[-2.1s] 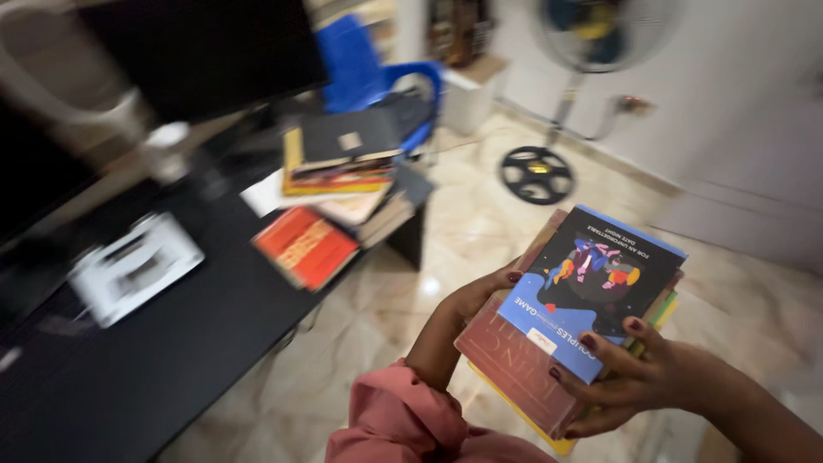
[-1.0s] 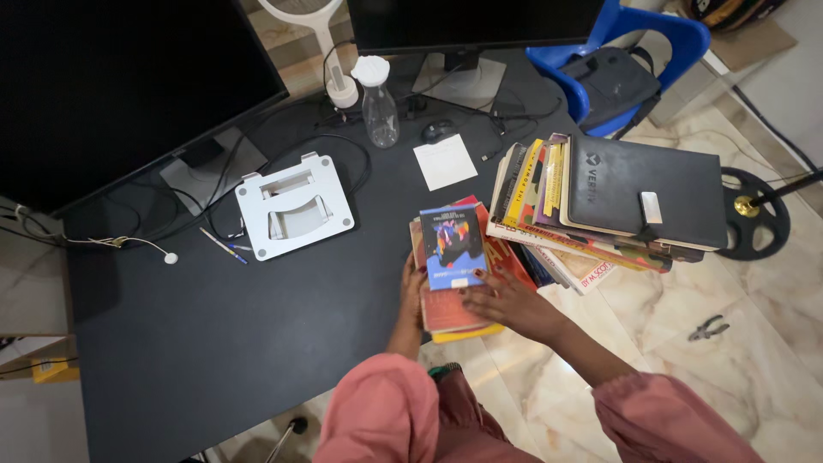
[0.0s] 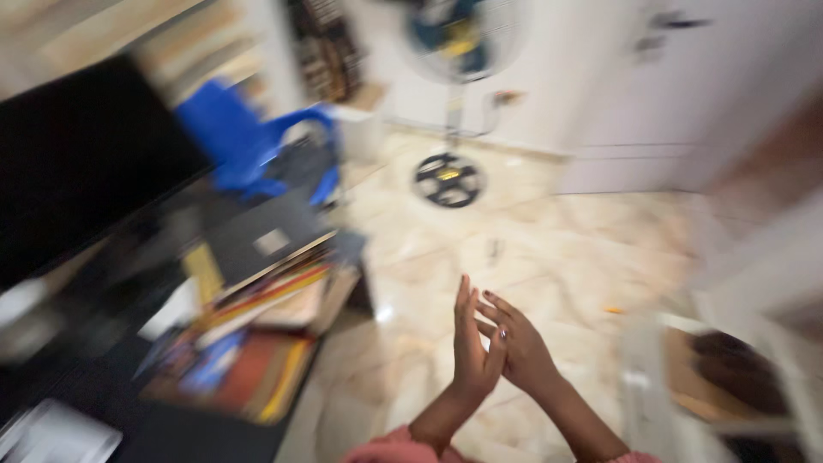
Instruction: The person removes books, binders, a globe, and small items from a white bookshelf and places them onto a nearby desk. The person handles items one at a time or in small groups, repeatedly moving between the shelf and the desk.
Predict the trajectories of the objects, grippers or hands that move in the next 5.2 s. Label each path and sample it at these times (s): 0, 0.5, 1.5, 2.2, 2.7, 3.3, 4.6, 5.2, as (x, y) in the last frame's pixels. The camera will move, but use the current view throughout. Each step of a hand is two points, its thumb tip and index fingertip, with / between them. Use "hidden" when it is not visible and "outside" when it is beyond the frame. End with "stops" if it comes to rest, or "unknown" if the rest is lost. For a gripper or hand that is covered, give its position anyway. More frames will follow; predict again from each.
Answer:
bunch of thick textbooks: hidden hidden outside outside outside outside outside (482, 407)
left hand: (499, 327)/(470, 287) outside outside outside outside outside outside (455, 432)/(401, 431)
right hand: (490, 337)/(472, 321) outside outside outside outside outside outside (533, 382)/(614, 412)

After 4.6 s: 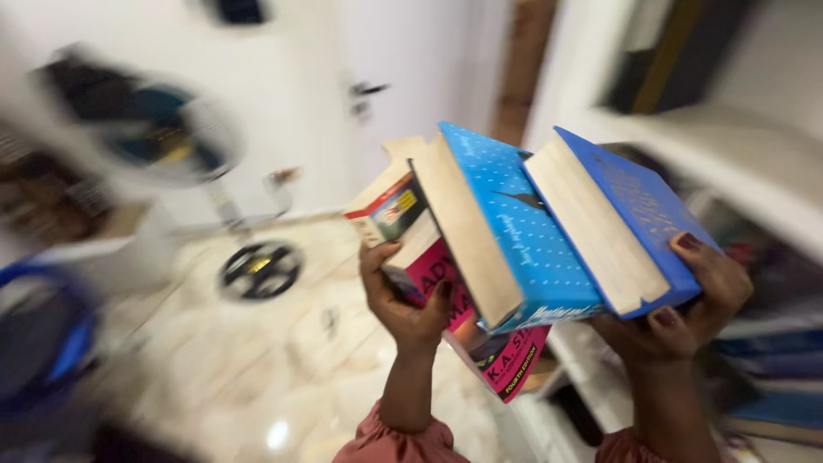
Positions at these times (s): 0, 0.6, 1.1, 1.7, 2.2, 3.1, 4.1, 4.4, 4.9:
bunch of thick textbooks: (521, 251) outside outside outside outside hidden hidden hidden hidden
black binder with yellow and navy books: (671, 54) (671, 54) (671, 54) (671, 54) (671, 54) (671, 54) (671, 54) (671, 54) outside
left hand: (450, 281)/(396, 247) outside outside outside outside outside (584, 188)/(581, 140) (684, 34)/outside (724, 22)/outside
right hand: (563, 286)/(662, 312) outside outside outside outside outside (664, 278)/(693, 255) (802, 156)/outside (794, 177)/outside

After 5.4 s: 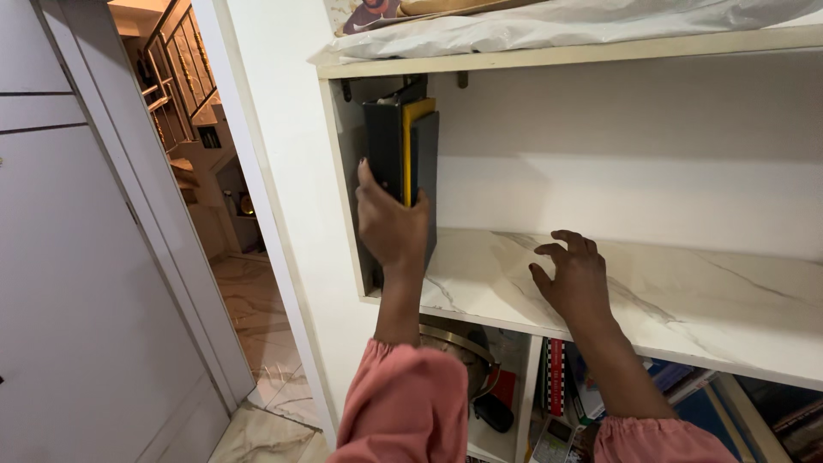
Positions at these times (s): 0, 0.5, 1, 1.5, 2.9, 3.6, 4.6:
black binder with yellow and navy books: (401, 174) (375, 236) (317, 458) outside hidden hidden hidden
left hand: (416, 189)/(361, 161) (388, 277)/(295, 266) outside outside unknown
right hand: (534, 267)/(540, 251) (514, 293)/(523, 257) (458, 407)/(458, 361) outside unknown

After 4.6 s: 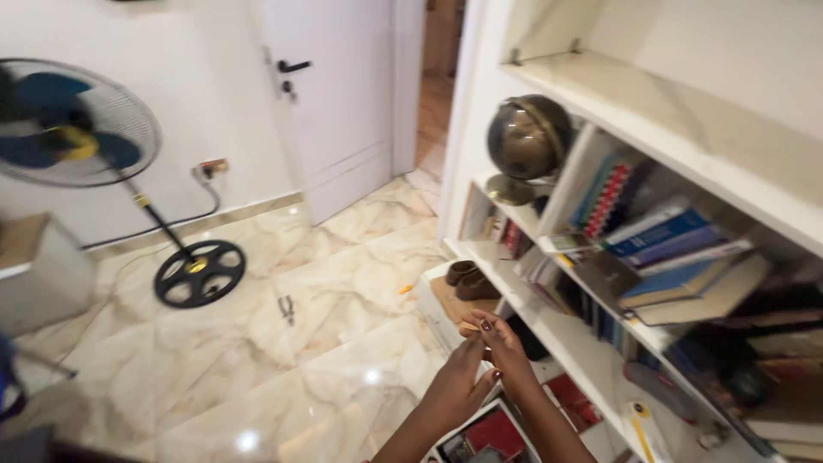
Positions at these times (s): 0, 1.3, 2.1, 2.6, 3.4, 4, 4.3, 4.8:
globe with brass band: (529, 141) (529, 141) (505, 144) (442, 130) (237, 239) outside outside outside
left hand: (498, 375)/(484, 336) (462, 141)/(464, 143) (467, 119)/(476, 127) (390, 128)/(396, 127) (178, 316)/(153, 309) outside outside outside
right hand: (485, 324)/(475, 313) (530, 171)/(547, 181) (535, 165)/(547, 170) (488, 151)/(493, 147) (303, 205)/(281, 202) (121, 219)/(60, 215) (78, 194)/(28, 181) outside

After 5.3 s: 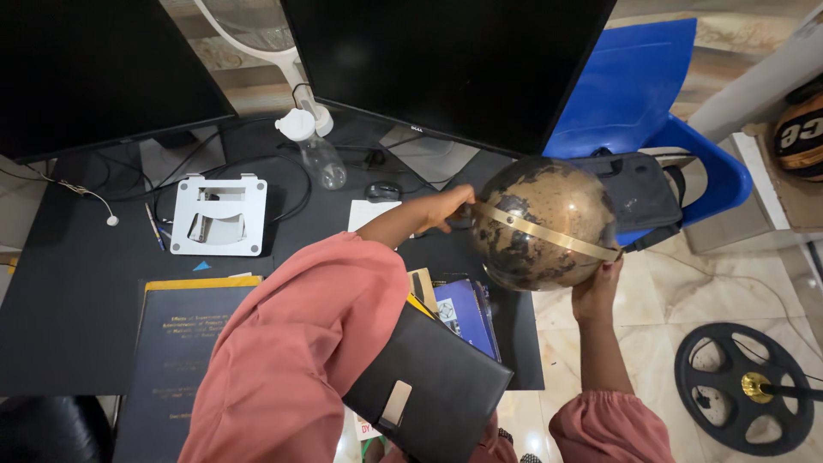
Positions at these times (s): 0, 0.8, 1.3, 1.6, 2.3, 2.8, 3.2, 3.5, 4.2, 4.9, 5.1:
globe with brass band: (544, 225) (513, 232) (558, 231) (584, 274) (712, 251) stops
left hand: (471, 196)/(476, 203) (457, 204)/(456, 209) (503, 196)/(501, 199) (547, 225)/(544, 216) outside outside unknown
right hand: (609, 264)/(611, 233) (571, 256)/(569, 233) (618, 261)/(625, 239) (651, 317)/(679, 300) outside outside unknown

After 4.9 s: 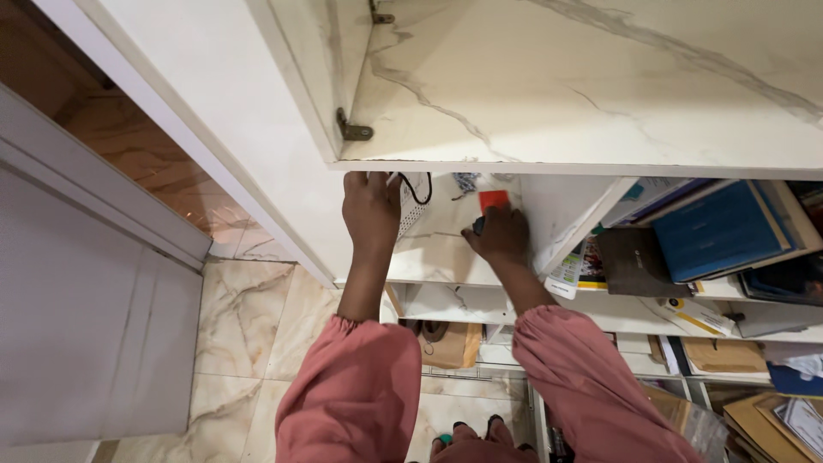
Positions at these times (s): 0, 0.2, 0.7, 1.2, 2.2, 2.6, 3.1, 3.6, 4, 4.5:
small white gift bag: (409, 203) (403, 203) (414, 208) (406, 211) (396, 206) (399, 219) (402, 268) outside outside hidden
red card with black pouch and small items: (491, 210) (469, 222) (467, 244) (476, 244) hidden hidden (491, 156) (443, 339) outside hidden
left hand: (395, 180)/(386, 172) (400, 199)/(388, 201) (417, 217)/(406, 218) (404, 228)/(394, 229) (396, 232)/(386, 236) (402, 246)/(397, 244) (406, 325)/(400, 321) outside outside unknown
right hand: (464, 235)/(489, 218) (466, 249)/(478, 227) (479, 293)/(470, 252) (490, 266)/(481, 241) (482, 155)/(492, 146) (503, 129)/(515, 115) (490, 163)/(512, 130) (505, 458)/(464, 374) outside unknown

